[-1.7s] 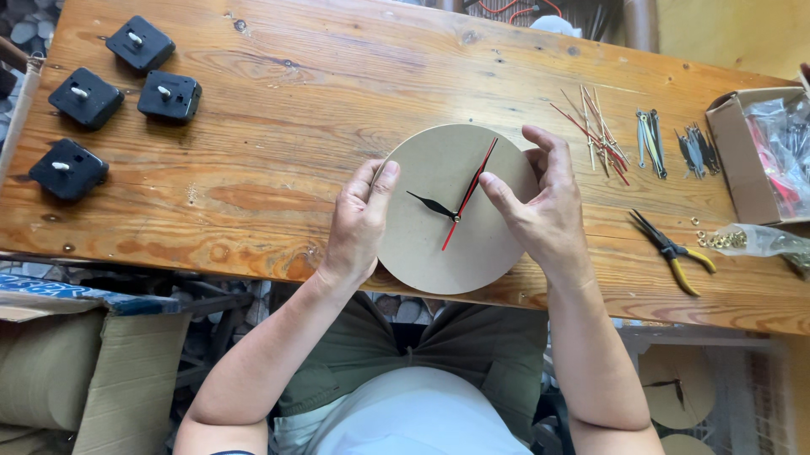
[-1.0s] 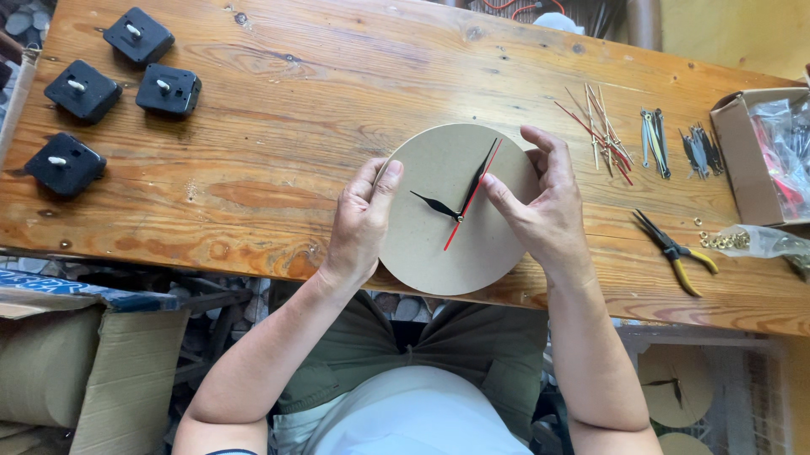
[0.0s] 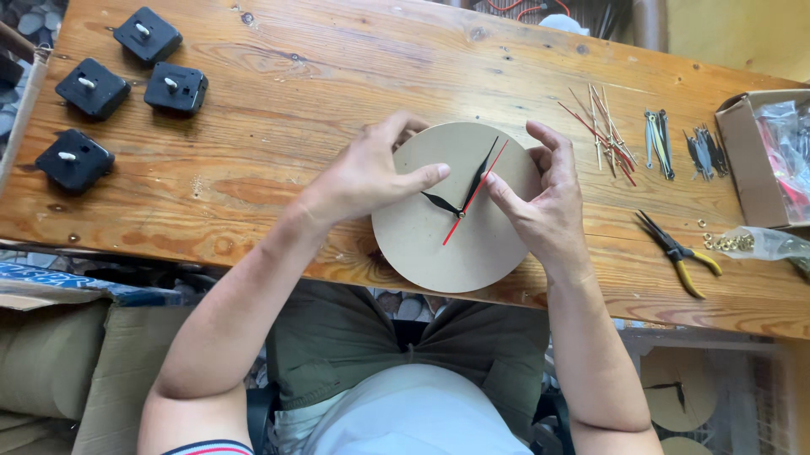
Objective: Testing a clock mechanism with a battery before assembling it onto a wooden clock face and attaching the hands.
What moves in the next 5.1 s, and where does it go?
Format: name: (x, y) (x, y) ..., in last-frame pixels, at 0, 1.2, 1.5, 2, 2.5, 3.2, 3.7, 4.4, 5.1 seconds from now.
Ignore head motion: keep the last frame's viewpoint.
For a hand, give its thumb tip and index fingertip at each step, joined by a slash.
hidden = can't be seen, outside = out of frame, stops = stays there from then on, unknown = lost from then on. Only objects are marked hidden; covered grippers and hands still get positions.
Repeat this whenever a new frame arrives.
round wooden clock with hands: (457, 207) (455, 210) (454, 210) (457, 210) (465, 205) (454, 170) (456, 156) (462, 145) (458, 147)
left hand: (440, 172)/(430, 134) (475, 183)/(457, 138) (474, 174)/(452, 140) (479, 169)/(454, 139) (425, 108)/(421, 108) (406, 100)/(417, 104) (408, 79)/(427, 92) (402, 92)/(412, 96) (400, 98)/(415, 94)
right hand: (489, 176)/(537, 122) (505, 178)/(536, 122) (510, 178)/(537, 123) (511, 182)/(534, 130) (536, 174)/(545, 140) (560, 170)/(536, 133) (557, 168)/(540, 133) (559, 168)/(549, 133) (552, 173)/(540, 136)

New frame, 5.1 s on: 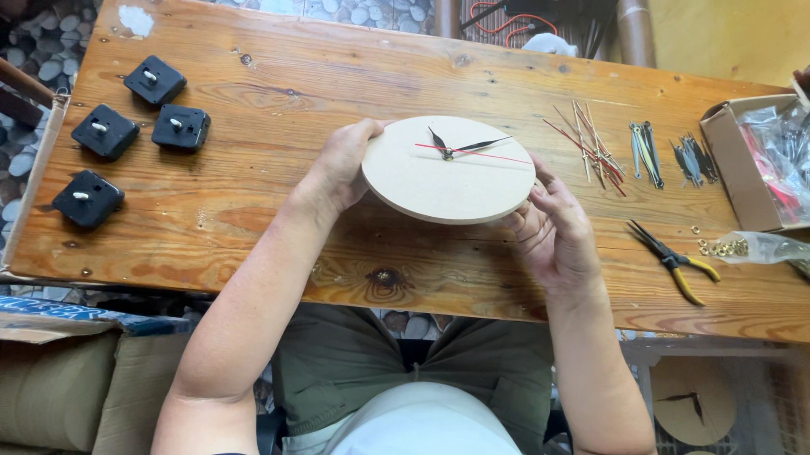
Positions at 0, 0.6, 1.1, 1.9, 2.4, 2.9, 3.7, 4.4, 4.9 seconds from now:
left hand: (391, 125)/(405, 120) (388, 117)/(401, 110) (388, 117)/(402, 112) (388, 117)/(403, 112) (389, 119)/(405, 114) (387, 119)/(403, 111) (379, 113)/(394, 104) (381, 126)/(399, 109) (378, 129)/(392, 114)
right hand: (537, 190)/(525, 155) (532, 199)/(524, 159) (534, 200)/(524, 159) (534, 197)/(521, 156) (545, 195)/(523, 155) (541, 197)/(525, 159) (530, 151)/(519, 138) (521, 162)/(516, 145) (518, 166)/(515, 148)

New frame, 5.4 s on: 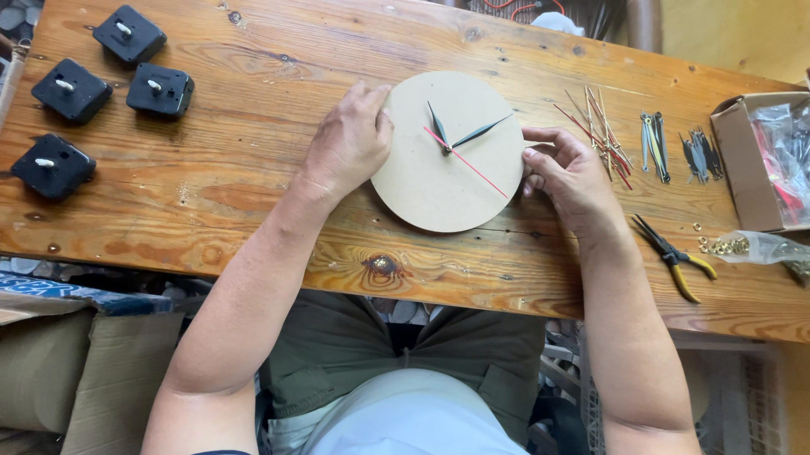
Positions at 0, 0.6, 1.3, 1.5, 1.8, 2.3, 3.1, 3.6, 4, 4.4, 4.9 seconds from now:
right hand: (524, 153)/(520, 136) (525, 156)/(521, 140) (527, 149)/(519, 137) (537, 141)/(536, 138) (517, 131)/(517, 118) (514, 130)/(501, 118) (507, 130)/(500, 127) (504, 118)/(511, 114) (502, 119)/(507, 114) (529, 113)/(526, 111) (535, 135)/(531, 132)

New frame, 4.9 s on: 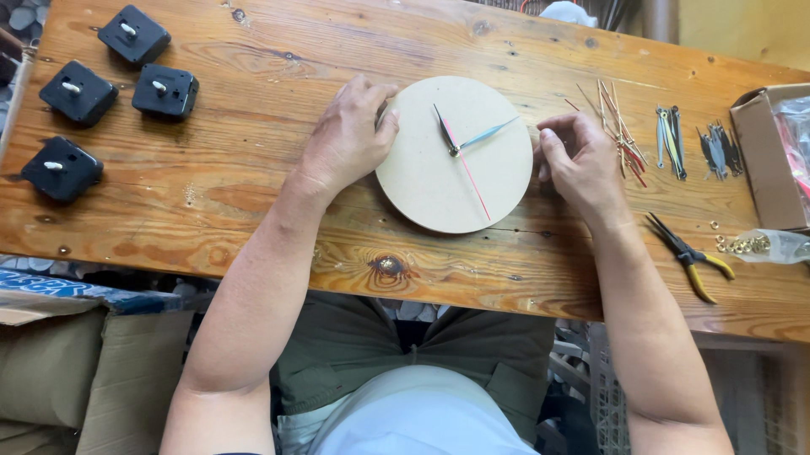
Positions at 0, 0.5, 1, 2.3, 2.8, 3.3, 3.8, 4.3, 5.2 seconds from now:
round wooden clock with hands: (454, 154) (453, 154) (454, 155) (540, 140) (532, 156) (527, 171) (520, 173) (530, 170) (561, 167)
left hand: (396, 114)/(397, 95) (395, 114)/(397, 99) (395, 113)/(399, 100) (444, 178)/(468, 140) (439, 167)/(457, 139) (439, 176)/(455, 153) (433, 179)/(448, 154) (433, 183)/(461, 169) (470, 221)/(486, 201)
right hand: (545, 132)/(541, 129) (537, 137)/(533, 136) (539, 133)/(530, 136) (633, 105)/(625, 115) (650, 139)/(607, 154) (638, 158)/(592, 168) (626, 159)/(581, 165) (642, 150)/(601, 150) (552, 199)/(587, 191)

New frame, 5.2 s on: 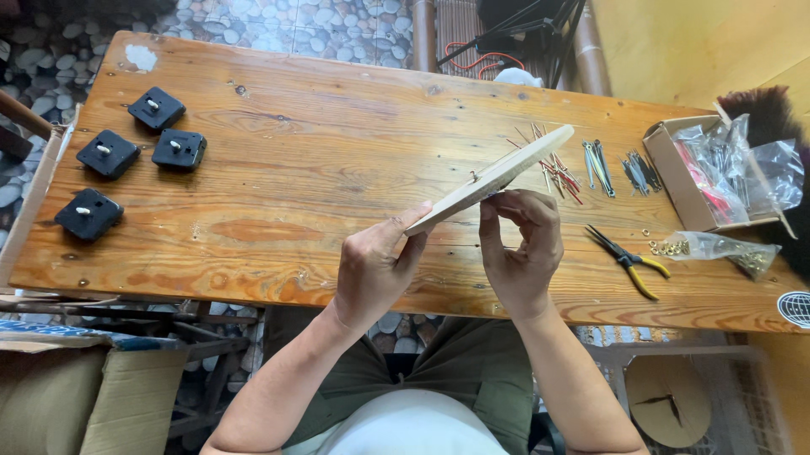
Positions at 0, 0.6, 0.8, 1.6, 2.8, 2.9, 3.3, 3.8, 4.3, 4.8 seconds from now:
round wooden clock with hands: (489, 179) (488, 178) (487, 180) (493, 181) (490, 182) (492, 183) (483, 180) (438, 181) (425, 180) (428, 192)
blue and white AA battery: hidden (481, 195) (480, 195) hidden hidden hidden (505, 215) (660, 196) (655, 197) (662, 200)
left hand: (426, 228)/(436, 209) (434, 230)/(441, 213) (435, 230)/(442, 212) (427, 243)/(437, 223) (422, 241)/(432, 218) (422, 241)/(432, 219) (418, 232)/(429, 210) (389, 215)/(407, 199) (391, 212)/(406, 203) (403, 235)/(421, 216)
right hand: (487, 205)/(509, 195) (493, 199)/(501, 196) (478, 205)/(495, 196) (467, 214)/(497, 204) (466, 213)/(499, 205) (466, 216)/(499, 206) (499, 220)/(515, 224) (659, 191)/(679, 204) (655, 194)/(675, 206) (663, 203)/(678, 205)

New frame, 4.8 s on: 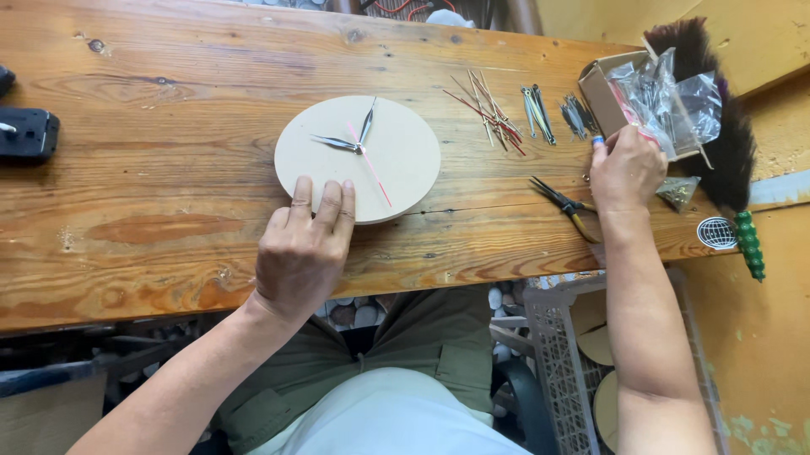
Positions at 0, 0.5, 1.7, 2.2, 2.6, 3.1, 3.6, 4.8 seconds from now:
round wooden clock with hands: (358, 159) (367, 170) (384, 173) stops
left hand: (334, 214)/(351, 189) (354, 215)/(360, 204) (428, 240)/(404, 219) (413, 191)/(419, 189) (425, 183)/(422, 187) (412, 177)/(413, 193) (412, 177)/(414, 194) (314, 129)/(296, 128)
right hand: (598, 146)/(612, 147) (588, 128)/(587, 129) (436, 204)/(446, 196) (436, 203)/(444, 198) (437, 201)/(441, 197) (440, 199)/(445, 197) (442, 197)/(446, 195) (470, 177)/(473, 157)

